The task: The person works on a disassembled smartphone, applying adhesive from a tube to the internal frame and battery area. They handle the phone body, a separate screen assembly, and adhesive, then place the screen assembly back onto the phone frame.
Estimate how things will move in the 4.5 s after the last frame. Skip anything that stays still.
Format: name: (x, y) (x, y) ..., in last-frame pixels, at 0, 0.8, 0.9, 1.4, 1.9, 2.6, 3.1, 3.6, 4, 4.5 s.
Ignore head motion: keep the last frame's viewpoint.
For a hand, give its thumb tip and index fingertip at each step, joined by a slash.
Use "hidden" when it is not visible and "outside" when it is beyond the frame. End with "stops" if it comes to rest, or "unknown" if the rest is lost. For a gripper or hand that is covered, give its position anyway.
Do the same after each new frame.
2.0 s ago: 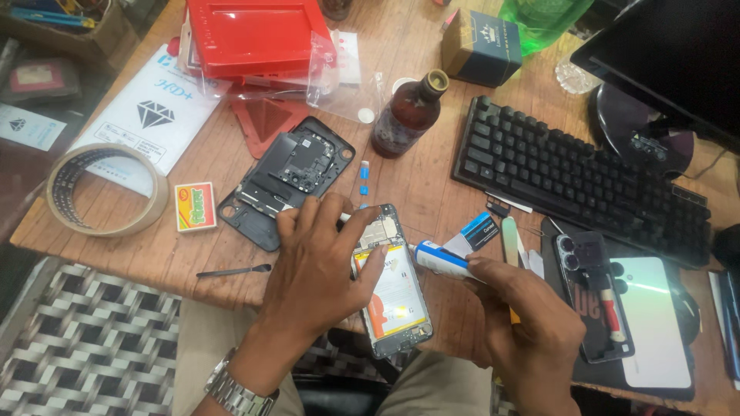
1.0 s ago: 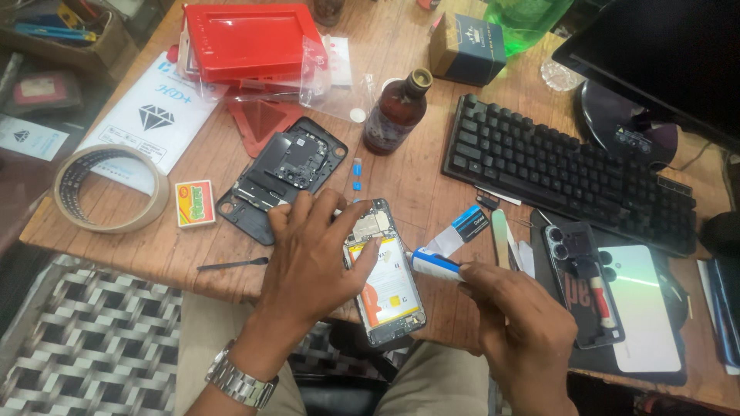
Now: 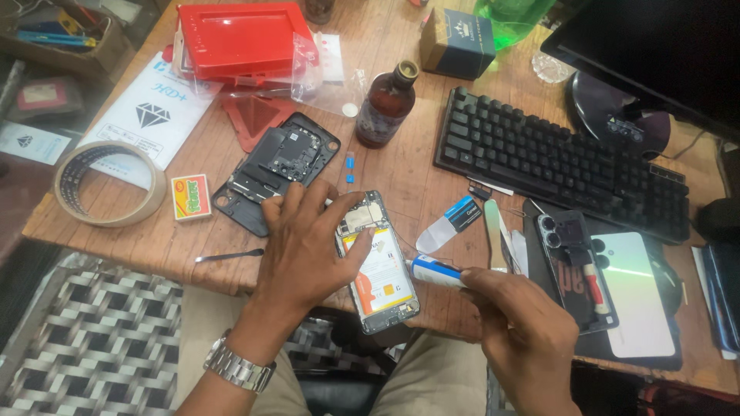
white and blue adhesive tube: (451, 276) (465, 310) (465, 313) (468, 320) (464, 319) (462, 321) (467, 318) (471, 315) (502, 314) (508, 320)
left hand: (368, 237)/(360, 196) (369, 239)/(361, 197) (369, 238)/(360, 198) (367, 241)/(359, 200) (368, 238)/(359, 198) (367, 238)/(360, 199) (368, 239)/(359, 198) (369, 240)/(358, 199) (367, 237)/(358, 197) (362, 222)/(358, 192)
right hand: (473, 293)/(471, 273) (488, 323)/(484, 306) (487, 324)/(486, 307) (495, 334)/(490, 313) (492, 336)/(487, 312) (488, 339)/(483, 316) (492, 334)/(490, 310) (497, 330)/(493, 307) (515, 327)/(520, 312) (526, 330)/(512, 308)

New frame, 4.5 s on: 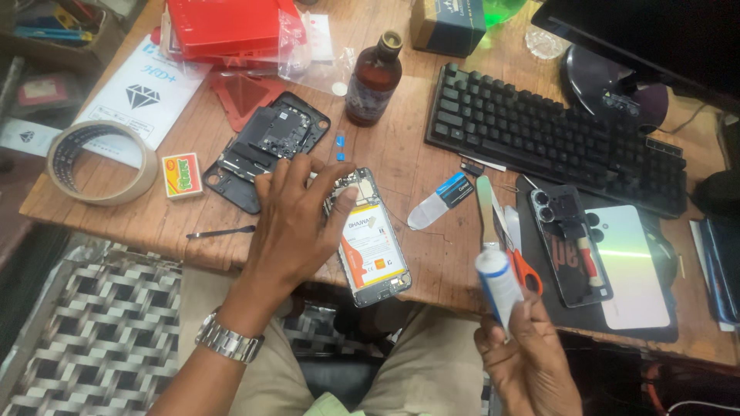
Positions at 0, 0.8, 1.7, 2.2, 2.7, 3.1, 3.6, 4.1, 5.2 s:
white and blue adhesive tube: (503, 295) (448, 345) (428, 336) (425, 359) (404, 340) (406, 255) (377, 200) (379, 196) (375, 191)
small white tube cap: hidden (421, 314) (452, 368) (441, 374) (471, 335) (468, 269) (437, 215) (433, 211) (423, 209)
left hand: (353, 196)/(349, 166) (420, 320)/(418, 303) (449, 372)/(439, 356) (433, 370)/(434, 362) (443, 366)/(436, 311) (413, 277)/(438, 245) (397, 225)/(418, 204) (395, 216)/(414, 199) (394, 210)/(412, 199)
right hand: (521, 304)/(508, 283) (413, 344)/(422, 327) (412, 371)/(427, 312) (436, 381)/(445, 365) (470, 348)/(473, 324) (473, 281)/(470, 264) (441, 225)/(438, 211) (438, 223)/(434, 208) (427, 226)/(427, 212)

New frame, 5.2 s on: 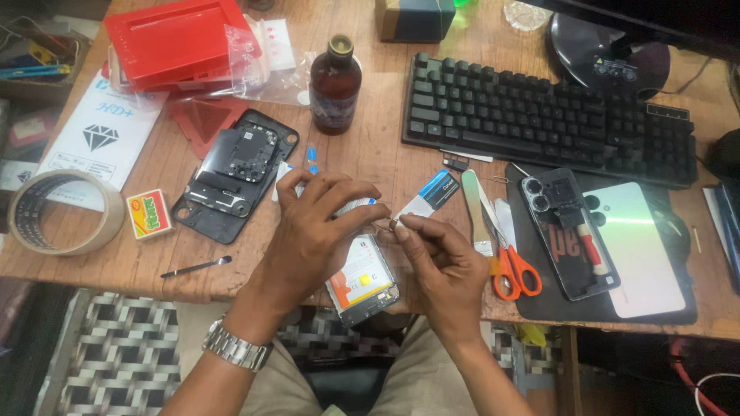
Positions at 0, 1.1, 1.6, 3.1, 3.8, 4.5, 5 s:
white and blue adhesive tube: (342, 208) (350, 217) (356, 221) (392, 177) stops
small white tube cap: (394, 222) (381, 221) hidden (437, 217) stops
thin black antenna cable: (388, 260) (388, 260) (388, 260) (388, 260) (387, 258) (373, 277) (379, 266)
left hand: (365, 226)/(381, 213) (352, 226)/(369, 201) (370, 237)/(368, 204) (340, 196)/(340, 174) (362, 221)/(373, 198) (374, 269)/(381, 261) (370, 262)/(383, 255)
right hand: (404, 237)/(403, 221) (391, 225)/(387, 224) (386, 218)/(389, 226) (443, 214)/(456, 222) (428, 266)/(422, 251) (404, 285)/(406, 275) (408, 269)/(400, 249)

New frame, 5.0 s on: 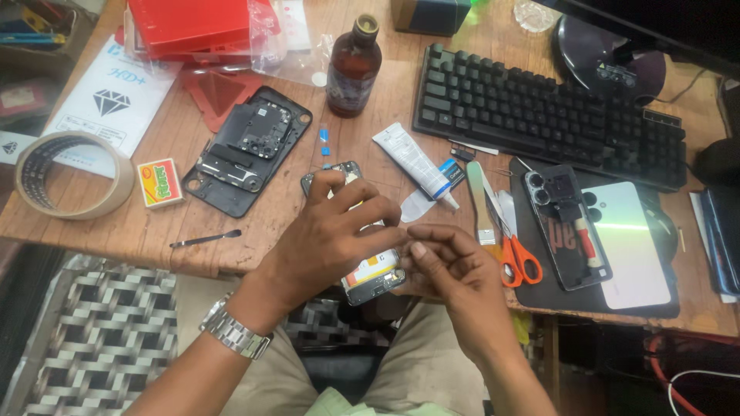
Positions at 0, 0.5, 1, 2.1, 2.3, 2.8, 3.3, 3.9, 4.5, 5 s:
thin black antenna cable: (406, 240) (402, 244) (405, 247) (399, 258) (399, 259) (407, 266) stops
left hand: (386, 242)/(399, 235) (382, 246)/(392, 238) (390, 247)/(388, 248) (389, 273)/(393, 256) stops
right hand: (419, 252)/(411, 233) (416, 250)/(412, 236) (408, 255)/(413, 232) (398, 269)/(402, 240) (404, 268)/(407, 239) (426, 287)/(423, 273) (413, 299)/(410, 281) (410, 304)/(404, 279) stops

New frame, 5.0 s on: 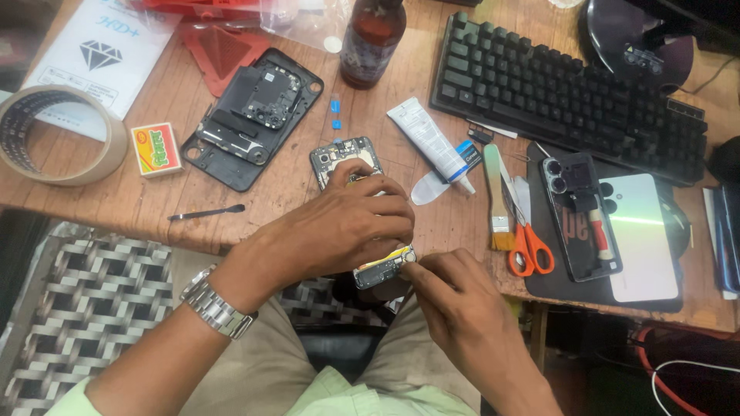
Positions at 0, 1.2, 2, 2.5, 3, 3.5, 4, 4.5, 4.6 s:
thin black antenna cable: (413, 252) (413, 253) (413, 252) (406, 234) (406, 234) (392, 210) (391, 207) (389, 203) (388, 202)
left hand: (396, 254)/(399, 241) (398, 257)/(400, 239) (409, 255)/(407, 246) (406, 225)/(421, 212) (391, 282)/(390, 254) (364, 225)/(351, 188) (363, 221)/(354, 184) (361, 209)/(365, 171) (361, 208)/(366, 170)
right hand: (418, 295)/(404, 264) (423, 284)/(414, 266) (415, 288)/(412, 265) (426, 284)/(424, 261) (442, 264)/(421, 226) (405, 201)/(394, 181) (403, 215)/(391, 192) (392, 180)/(393, 182) (387, 176)/(386, 180)

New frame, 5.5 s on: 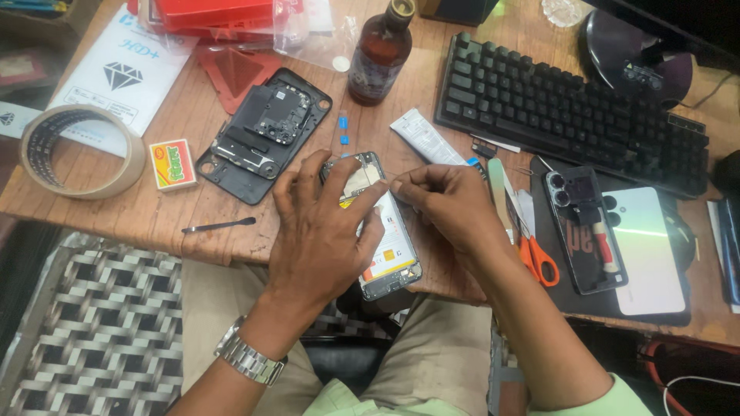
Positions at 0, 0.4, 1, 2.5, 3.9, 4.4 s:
thin black antenna cable: (400, 213) (400, 213) (400, 214) (404, 227) stops
right hand: (396, 187)/(395, 189) (395, 189)/(394, 190) (398, 192)/(395, 192) (426, 259)/(420, 255) (434, 293)/(418, 271) (441, 294)/(426, 267)

